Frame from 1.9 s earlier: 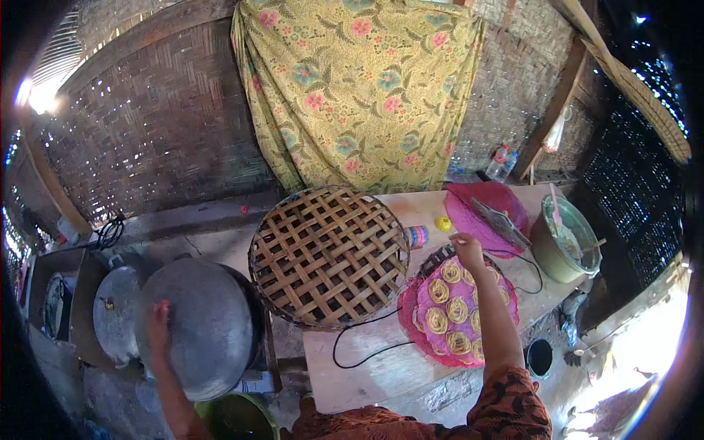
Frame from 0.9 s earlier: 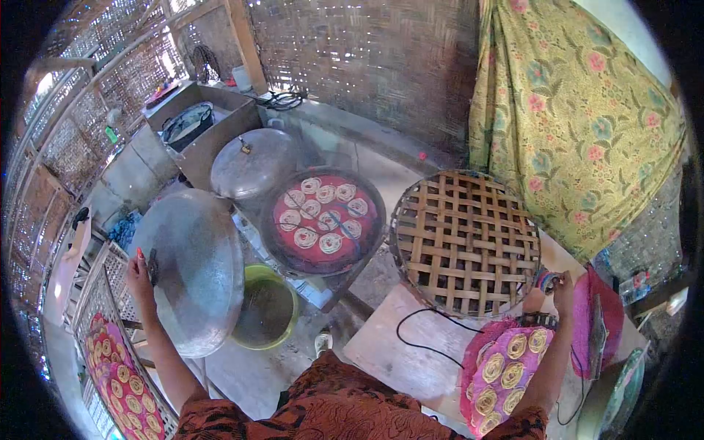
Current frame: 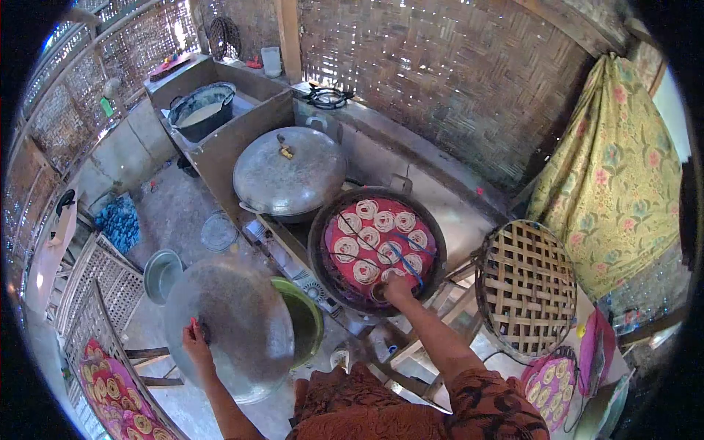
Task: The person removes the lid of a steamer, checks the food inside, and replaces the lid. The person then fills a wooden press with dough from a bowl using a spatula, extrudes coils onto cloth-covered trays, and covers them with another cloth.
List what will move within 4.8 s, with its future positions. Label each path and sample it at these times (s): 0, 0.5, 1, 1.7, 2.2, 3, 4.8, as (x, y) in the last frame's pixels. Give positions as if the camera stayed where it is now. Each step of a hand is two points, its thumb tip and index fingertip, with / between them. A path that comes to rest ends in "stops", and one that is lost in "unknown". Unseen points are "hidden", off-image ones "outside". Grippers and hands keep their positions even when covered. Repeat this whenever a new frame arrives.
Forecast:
large metal lid with red handle: (229, 328) (225, 329) (235, 329) (239, 320) (246, 320) (243, 324) (332, 220)
small blue cup: (383, 291) (348, 233) (333, 224) stops
small grey cup: (384, 290) (351, 233) (335, 224) (396, 203) stops
small orange cup: (385, 289) (353, 234) (338, 226) (402, 248) (412, 263) stops
left hand: (195, 322)/(199, 324) (194, 329)/(197, 333) (202, 325)/(206, 333) (206, 318)/(210, 322) (210, 317)/(214, 323) (210, 318)/(214, 323) (267, 199)/(259, 186)
right hand: (389, 286)/(390, 279) (356, 229)/(360, 227) (343, 222)/(341, 217) (389, 237)/(398, 236) (435, 259)/(441, 252) (303, 234)/(302, 228) outside

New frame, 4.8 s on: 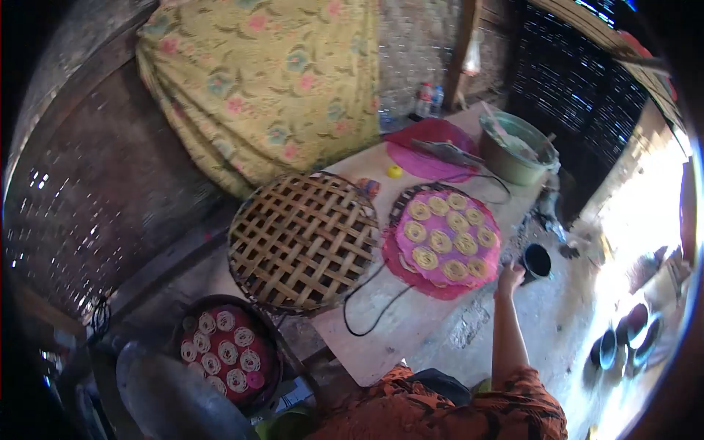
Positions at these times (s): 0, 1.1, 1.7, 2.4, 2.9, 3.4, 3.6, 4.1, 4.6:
large metal lid with red handle: (176, 398) outside outside outside (200, 413) (291, 233) (313, 222) stops
light bamboo lattice tray: (304, 242) (299, 242) (184, 351) (216, 360) (224, 344) stops
left hand: (150, 438)/(142, 436) outside outside outside (173, 430)/(175, 431) (261, 182)/(258, 191) (293, 167)/(290, 175) (309, 163)/(307, 171) (404, 258)/(395, 250)
right hand: (510, 261)/(512, 265) (306, 249)/(309, 210) (195, 359)/(186, 333) (224, 365)/(212, 343) (274, 374)/(264, 352) (484, 259)/(483, 250) (519, 250)/(517, 244) (513, 232)/(511, 230) (494, 214)/(493, 216)

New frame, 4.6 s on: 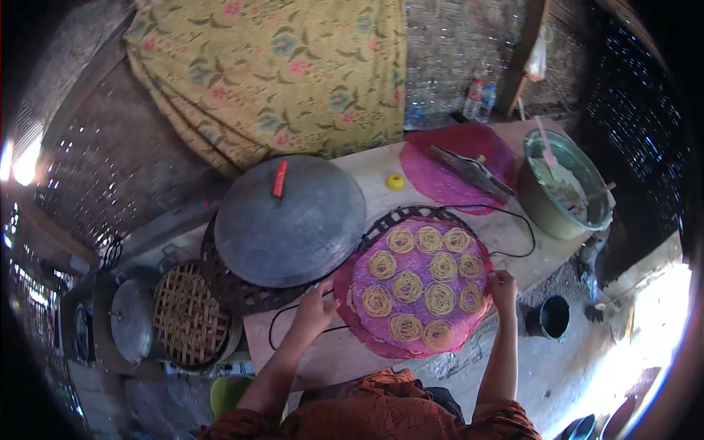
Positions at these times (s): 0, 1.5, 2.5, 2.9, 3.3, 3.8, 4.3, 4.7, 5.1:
large metal lid with red handle: (289, 221) (289, 221) (297, 214) (265, 190) (202, 209) (195, 267) (208, 298) (176, 294) (110, 297)
pink cloth with yellow dough coils: (416, 286) (175, 319) (187, 316) stops
left hand: (340, 298)/(335, 285) (147, 344)/(148, 346) (185, 380)/(191, 378) (158, 363)/(170, 355) (165, 364)/(173, 357) (163, 325)/(165, 323) (225, 302)/(227, 292) (179, 323)/(166, 317) (115, 342)/(111, 338)
right hand: (493, 274)/(494, 274) (169, 281)/(173, 281) (304, 160)/(312, 156) (271, 122)/(278, 118) (200, 125)/(212, 123) (176, 206)/(189, 207) (172, 263)/(188, 260) (144, 259)/(155, 256) (94, 257)/(101, 254)

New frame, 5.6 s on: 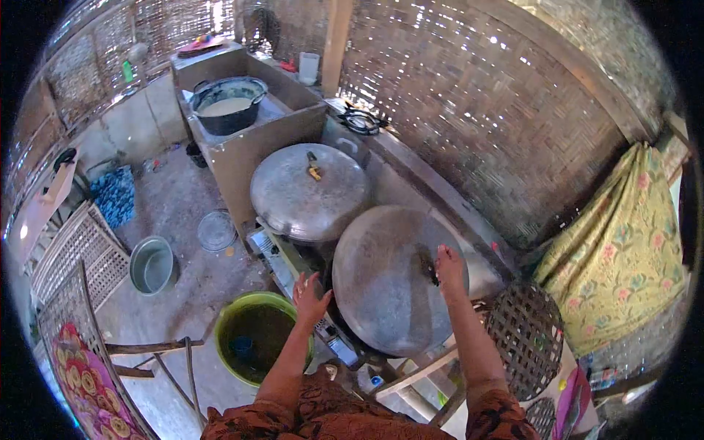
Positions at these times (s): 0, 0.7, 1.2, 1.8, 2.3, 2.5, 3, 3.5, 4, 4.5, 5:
large metal lid with red handle: (398, 280) (390, 284) (386, 287) (387, 288) (390, 289) (395, 290) (415, 306) stops
wooden dough press: (572, 411) (572, 411) (572, 411) (572, 411) (572, 411) (572, 411) (572, 411) (572, 411) (572, 411) (570, 407) outside
dark lattice tray with cord handles: (539, 418) (539, 418) (539, 418) (539, 418) (539, 418) (539, 418) (539, 418) (539, 418) outside (529, 439) (525, 436)
left hand: (330, 293)/(317, 273) (334, 298)/(310, 283) (331, 299)/(307, 283) (329, 299)/(311, 281) (328, 299)/(311, 281) (325, 298)/(309, 281) (290, 387)/(282, 382) outside outside outside outside
right hand: (441, 246)/(437, 253) (423, 254)/(420, 259) (416, 254)/(413, 258) (415, 255)/(413, 258) (413, 258)/(415, 259) (413, 257)/(416, 260) (429, 417)/(426, 415) outside outside (571, 434)/(579, 431) outside

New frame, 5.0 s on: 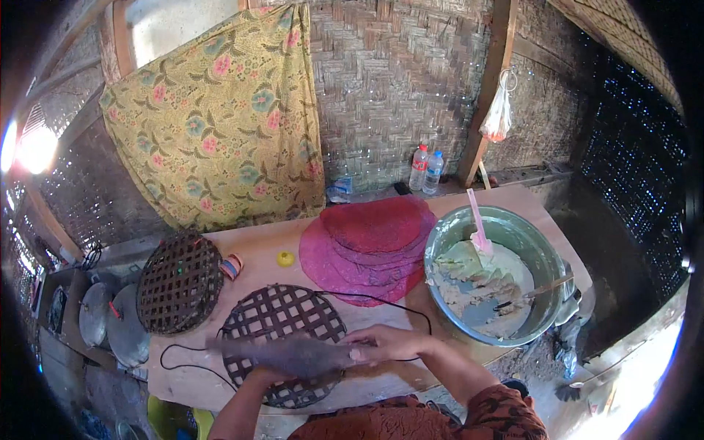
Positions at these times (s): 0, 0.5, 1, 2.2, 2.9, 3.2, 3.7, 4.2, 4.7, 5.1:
wooden dough press: (292, 354) (223, 389) (182, 402) (256, 360) (278, 376) (258, 341) (308, 293) (296, 290) (285, 287) (276, 285)
round pink-red mesh cloth: (372, 233) (373, 234) (285, 289) (330, 347) stops
left hand: (320, 368)/(306, 336) (239, 395)/(233, 380) (194, 400)/(189, 396) (250, 407)/(255, 382) (269, 403)/(280, 398) (266, 373)/(273, 361) (250, 337)/(254, 312) (412, 279)/(407, 261) (429, 264)/(421, 253) (340, 283)/(333, 272)
right hand: (354, 344)/(344, 337) (365, 251)/(371, 243) (276, 329)/(273, 322) (264, 390)/(275, 410) (214, 385)/(199, 347) (195, 397)/(161, 354) (482, 279)/(456, 271) (537, 314)/(534, 309) (532, 322)/(534, 313) (549, 289)/(549, 278)

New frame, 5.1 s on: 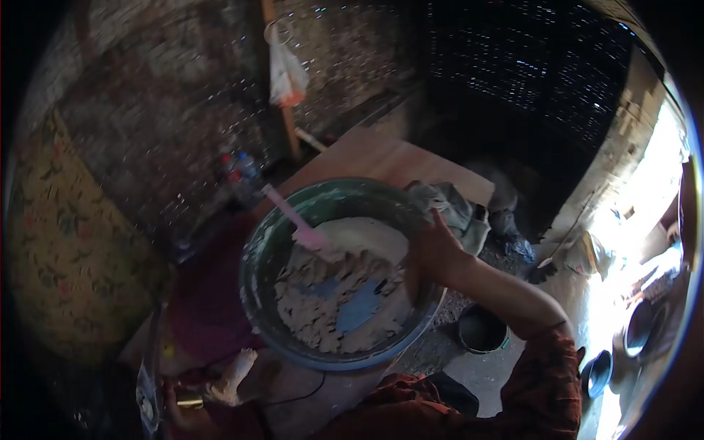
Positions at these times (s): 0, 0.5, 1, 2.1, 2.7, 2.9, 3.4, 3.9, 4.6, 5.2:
wooden dough press: (154, 396) (165, 393) (161, 392) (232, 320) (241, 311) (199, 300) (244, 325) (233, 336) (232, 319) (205, 314)
wooden-handled spatula: (409, 269) (367, 285) (344, 302) (291, 285) (292, 284) (301, 294) (307, 317) (299, 324) (323, 333) (301, 257)
left hand: (168, 387)/(165, 375) (169, 392)/(168, 382) (170, 392)/(165, 386) (252, 309)/(223, 285) (261, 302)/(229, 271) (236, 286)/(206, 260) (270, 319)/(242, 283) (264, 321)/(232, 298) (244, 302)/(229, 287) (234, 287)/(210, 272)
right hand: (417, 257)/(412, 242) (394, 293)/(377, 284) (367, 310)/(350, 304) (369, 292)/(313, 276) (362, 325)/(332, 305) (422, 325)/(375, 302) (380, 342)/(332, 326) (384, 347)/(335, 334) (403, 351)/(362, 335) (370, 317)/(341, 284)

